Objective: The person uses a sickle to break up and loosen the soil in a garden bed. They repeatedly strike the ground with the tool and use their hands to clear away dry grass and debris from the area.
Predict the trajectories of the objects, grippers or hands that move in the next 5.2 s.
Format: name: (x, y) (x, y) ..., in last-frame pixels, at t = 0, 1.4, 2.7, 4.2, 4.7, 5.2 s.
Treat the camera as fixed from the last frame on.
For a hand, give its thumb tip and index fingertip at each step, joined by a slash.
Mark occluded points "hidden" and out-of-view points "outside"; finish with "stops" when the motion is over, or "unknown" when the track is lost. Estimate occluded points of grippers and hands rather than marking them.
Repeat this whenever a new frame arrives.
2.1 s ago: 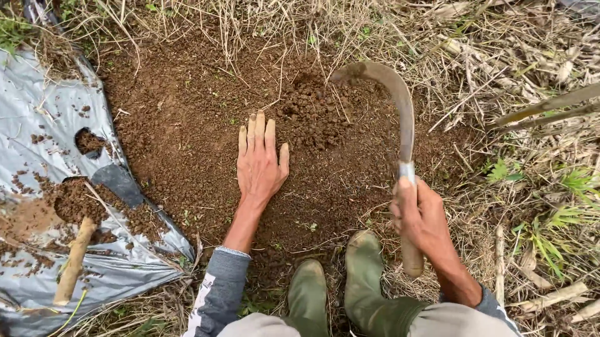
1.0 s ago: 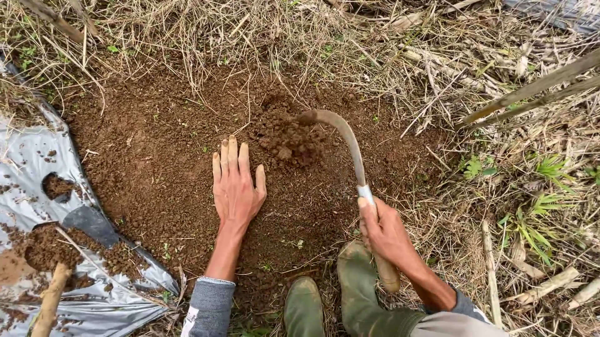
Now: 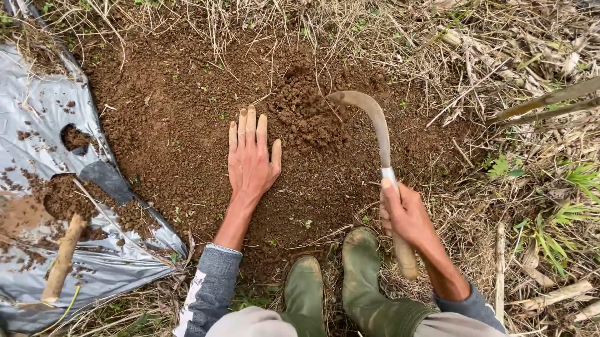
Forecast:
curved sickle with wooden handle: (385, 163) (373, 143) (340, 173) (366, 154) (370, 163) (394, 165)
right hand: (389, 187)/(380, 203) (374, 165)/(366, 178) (345, 195)/(348, 198) (366, 172)/(359, 186) (373, 184)/(365, 199) (390, 186)/(383, 202)

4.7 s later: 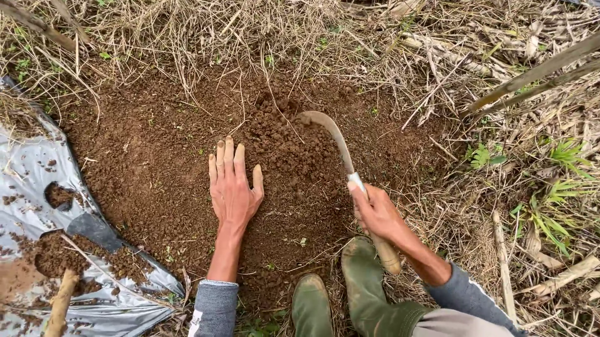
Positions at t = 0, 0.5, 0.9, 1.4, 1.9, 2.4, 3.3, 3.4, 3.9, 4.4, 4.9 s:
curved sickle with wooden handle: (351, 169) (372, 168) (376, 167) (346, 166) (349, 176) (347, 165) (335, 150) (346, 153) (378, 145) (355, 151) (357, 150)
left hand: (256, 168)/(241, 146) (257, 167)/(241, 145) (258, 167)/(242, 146) (258, 167)/(242, 146) (257, 166)/(241, 144) (257, 165)/(240, 144) (258, 164)/(242, 143) (258, 165)/(242, 144) (337, 157)/(331, 130) (305, 161)/(302, 153) (241, 154)/(239, 147)
right hand: (356, 190)/(353, 205) (372, 190)/(369, 206) (378, 190)/(373, 206) (348, 185)/(346, 200) (357, 201)/(364, 205) (354, 188)/(362, 190) (340, 167)/(340, 184) (352, 173)/(354, 186) (377, 160)/(367, 181) (356, 166)/(352, 189) (359, 170)/(355, 184)

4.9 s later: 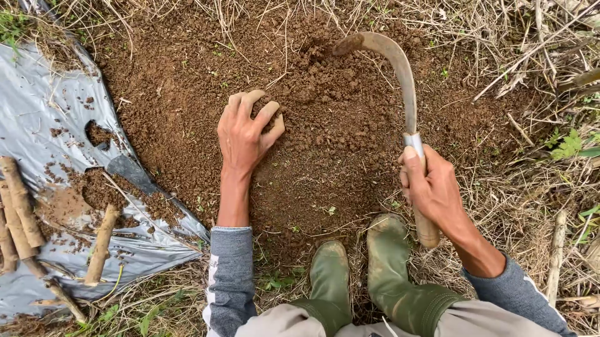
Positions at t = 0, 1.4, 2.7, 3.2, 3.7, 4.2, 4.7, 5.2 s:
curved sickle with wooden handle: (412, 127) (361, 143) (417, 135) (383, 124) (380, 144) (394, 124) (383, 123) (414, 139)
left hand: (277, 113)/(275, 106) (278, 118)/(260, 102) (311, 106)/(294, 81) (316, 106)/(297, 78) (310, 111)/(286, 84) (303, 121)/(284, 94) (307, 121)/(286, 95) (306, 125)/(286, 98)
right hand: (410, 152)/(400, 167) (364, 167)/(373, 172) (412, 162)/(414, 168) (380, 147)/(378, 162) (381, 168)/(382, 178) (393, 148)/(396, 153) (380, 144)/(378, 159) (408, 161)/(407, 181)

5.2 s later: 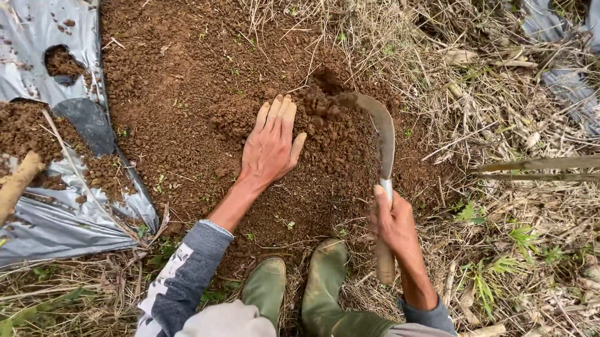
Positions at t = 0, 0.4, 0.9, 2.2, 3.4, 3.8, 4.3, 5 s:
curved sickle with wooden handle: (385, 174) (384, 168) (358, 160) (370, 168) (352, 176) (357, 154) (370, 166) (367, 161)
left hand: (304, 135)/(293, 105) (305, 135)/(294, 105) (304, 134)/(294, 103) (308, 143)/(300, 135) (292, 137)/(290, 125) stops
right hand: (378, 191)/(371, 208) (375, 184)/(369, 200) (351, 174)/(344, 189) (361, 181)/(356, 193) (352, 198)/(359, 204) (353, 175)/(355, 181) (365, 185)/(365, 191) (363, 181)/(366, 192)

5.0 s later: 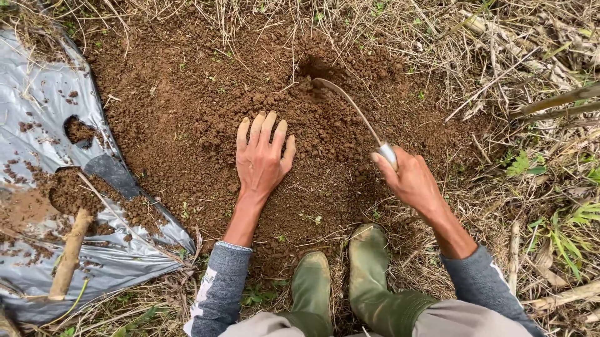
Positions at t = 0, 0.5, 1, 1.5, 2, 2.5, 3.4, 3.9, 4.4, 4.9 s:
curved sickle with wooden handle: (378, 139) (370, 138) (364, 147) (371, 163) (348, 145) (373, 158) (372, 131) (385, 156) (367, 159) (380, 120)
right hand: (378, 161)/(385, 171) (371, 164)/(377, 169) (368, 169)/(379, 173) (372, 186)/(385, 190) (350, 170)/(359, 175) (374, 183)/(382, 188) (370, 152)/(371, 165) (385, 180)/(393, 184) (377, 180)/(393, 182) (375, 139)/(381, 153)

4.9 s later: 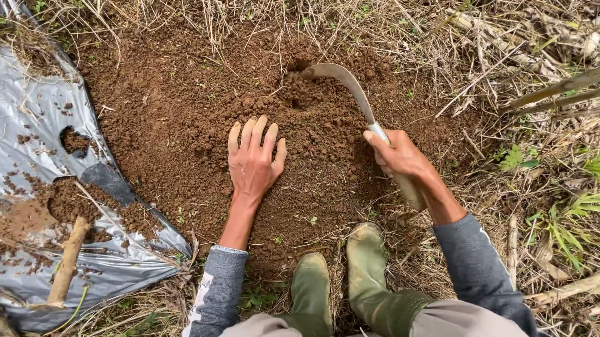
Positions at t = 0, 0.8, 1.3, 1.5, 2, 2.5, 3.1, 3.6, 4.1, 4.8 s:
curved sickle with wooden handle: (370, 119) (385, 147) (382, 139) (369, 151) (363, 128) (367, 144) (365, 137) (362, 151) (395, 144) (363, 149)
left hand: (282, 139)/(276, 126) (282, 139)/(275, 126) (282, 139)/(276, 126) (281, 139)/(275, 126) (282, 139)/(276, 127) (281, 141)/(275, 126) (280, 141)/(275, 127) (279, 142)/(272, 127) (340, 135)/(339, 124) (266, 144)/(260, 142)
right hand: (367, 138)/(374, 151) (383, 168)/(386, 181) (372, 157)/(377, 170) (366, 169)/(371, 181) (362, 146)/(366, 157) (366, 163)/(370, 176) (361, 154)/(363, 170) (359, 169)/(361, 182) (387, 163)/(387, 175) (359, 170)/(363, 183)

